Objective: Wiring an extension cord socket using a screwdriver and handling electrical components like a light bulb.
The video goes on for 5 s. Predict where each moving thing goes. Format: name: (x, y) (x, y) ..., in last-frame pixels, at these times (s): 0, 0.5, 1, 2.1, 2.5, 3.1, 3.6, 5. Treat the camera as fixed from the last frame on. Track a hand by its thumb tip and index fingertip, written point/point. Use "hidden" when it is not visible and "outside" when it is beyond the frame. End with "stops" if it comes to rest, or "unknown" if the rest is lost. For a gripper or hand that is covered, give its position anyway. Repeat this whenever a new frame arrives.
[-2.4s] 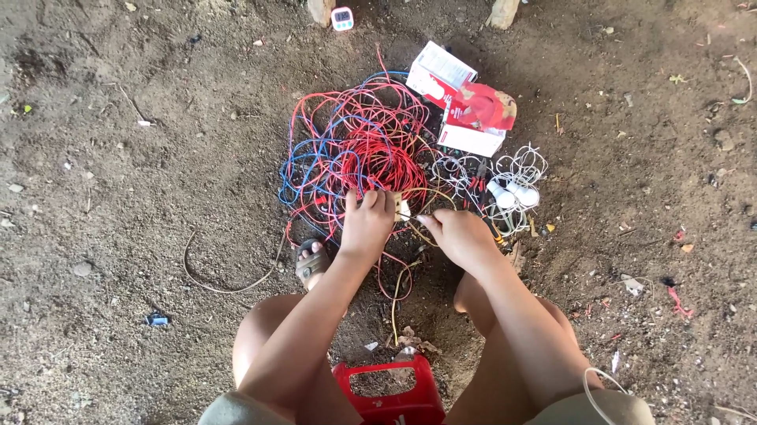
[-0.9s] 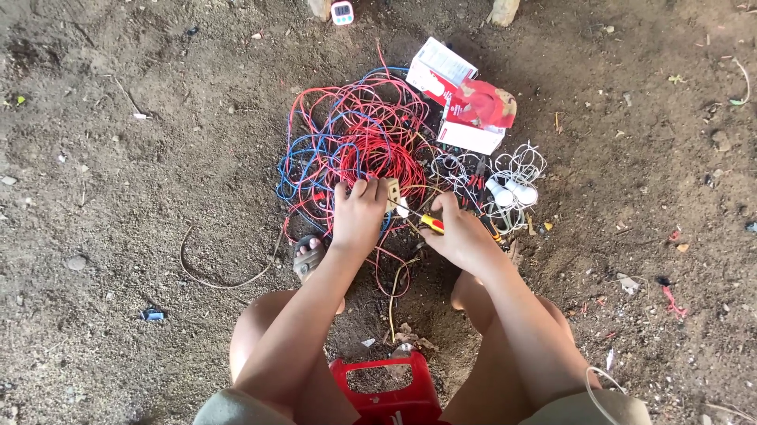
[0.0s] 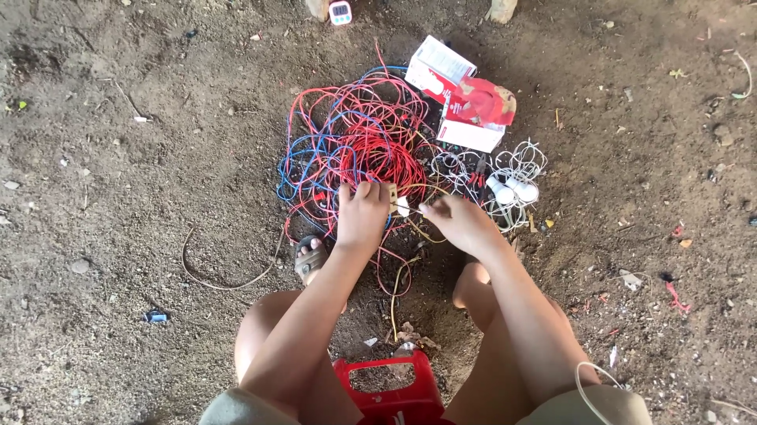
beige extension socket: (392, 197) (382, 194) (383, 195) (391, 208) (389, 207) (380, 202) (381, 201) (386, 172)
yellow and red screwdriver: (421, 211) (424, 208) (424, 212) (428, 211) (424, 208) (421, 207) (421, 207) (489, 170)
left hand: (376, 196)/(380, 188) (370, 191)/(371, 186) (368, 193)/(372, 184) (372, 209)/(383, 196) (369, 207)/(380, 197) (363, 202)/(369, 194) (361, 207)/(371, 192) (392, 186)/(372, 158)
right hand: (420, 213)/(432, 221) (416, 215)/(426, 215) (418, 225)/(427, 199) (427, 224)/(426, 208) (425, 203)/(443, 220) (421, 215)/(435, 222) (422, 223)/(426, 201) (505, 159)/(487, 168)

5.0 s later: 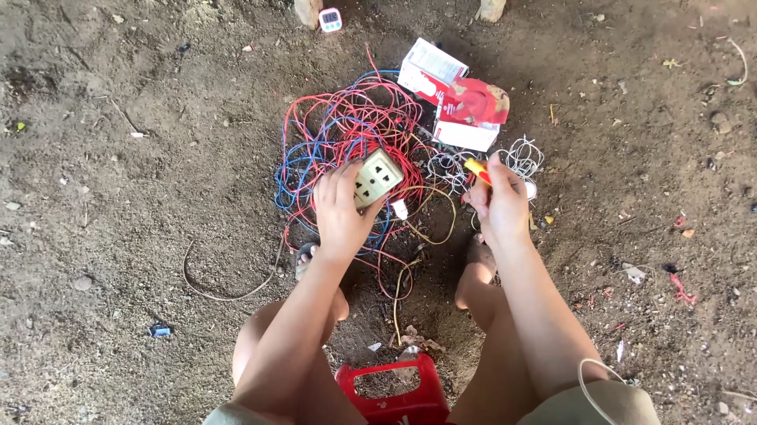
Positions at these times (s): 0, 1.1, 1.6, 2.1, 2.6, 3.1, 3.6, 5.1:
beige extension socket: (375, 178) (299, 202) (313, 195) (325, 190) (334, 186) (326, 196) (349, 197) (349, 197)
yellow and red screwdriver: (478, 171) (484, 161) (484, 148) (476, 156) (492, 257) stops
white light bulb: (486, 193) (486, 193) (486, 193) (486, 193) (486, 193) (495, 87) (461, 138) (428, 160)
red patterned cloth: (477, 102) (477, 102) (477, 102) (477, 102) (477, 102) (477, 102) (477, 102) (524, 10)
left hand: (382, 192)/(360, 166) (348, 186)/(321, 160) unknown
right hand: (494, 160)/(476, 169) (493, 168)/(489, 167) (484, 154)/(483, 149) (481, 152)/(484, 148) (480, 144)/(489, 128) (477, 150)/(488, 142) (450, 163)/(450, 151) (492, 86)/(495, 85)

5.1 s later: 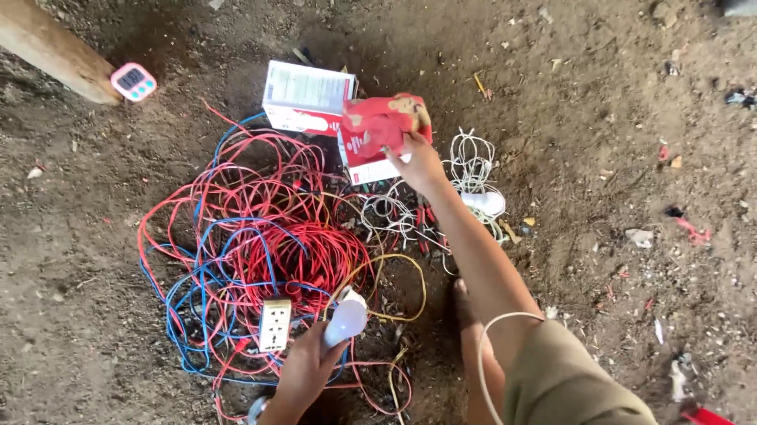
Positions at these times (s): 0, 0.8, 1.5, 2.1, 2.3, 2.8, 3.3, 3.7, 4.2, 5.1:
white light bulb: (345, 320) outside outside outside outside outside outside outside outside outside
left hand: (343, 346)/(333, 333) outside outside outside outside outside outside outside outside outside
right hand: (390, 154)/(394, 144) outside outside outside outside outside outside outside outside outside

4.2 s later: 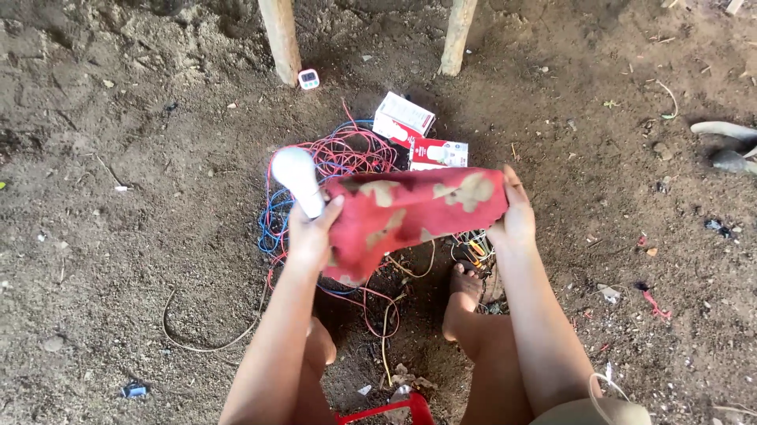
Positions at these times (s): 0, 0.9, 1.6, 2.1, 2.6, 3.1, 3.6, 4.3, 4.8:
white light bulb: (298, 178) (273, 190) (299, 194) (285, 189) (307, 207) (352, 207) (326, 199) (373, 204) (383, 220)
red patterned cloth: (408, 213) (385, 220) (396, 215) (389, 221) (356, 276) (382, 270) (414, 248) (398, 270) (408, 195)
left hand: (347, 196)/(333, 197) (314, 201)/(304, 203) (311, 211)/(295, 205) (293, 201)/(281, 201) (327, 223)/(329, 222) (385, 232)/(374, 233) (379, 240)/(356, 214) (390, 237)/(375, 218) (384, 242)/(363, 233)
right hand: (505, 177)/(503, 170) (442, 207)/(452, 219) (474, 204)/(483, 207) (474, 226)/(498, 211) (396, 275)/(394, 274) (402, 250)/(409, 241) (439, 205)/(443, 198) (391, 253)/(405, 247) (427, 191)/(424, 202)

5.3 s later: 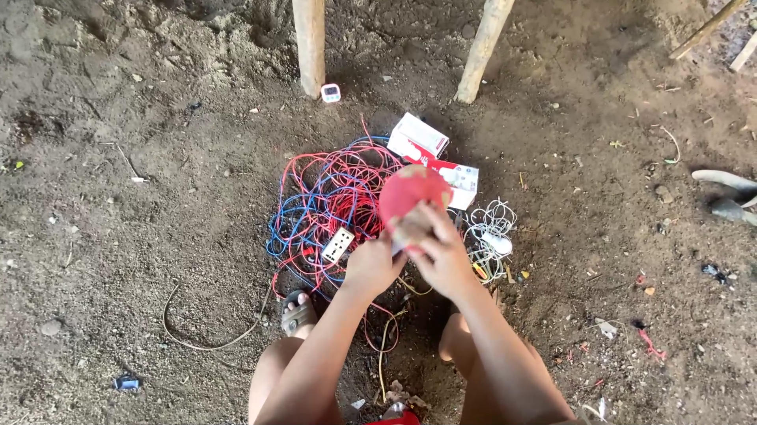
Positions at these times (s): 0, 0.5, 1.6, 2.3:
white light bulb: (397, 247) (435, 250) (401, 230) (409, 228)
red patterned cloth: (414, 201) (433, 236) (416, 214) (420, 254)
left hand: (407, 255)/(390, 247) (425, 264)/(419, 239) (405, 252)/(389, 239) (409, 245)/(394, 233)
right hand: (408, 244)/(410, 241) (441, 224)/(445, 237) (418, 240)/(415, 228) (434, 224)/(427, 234)

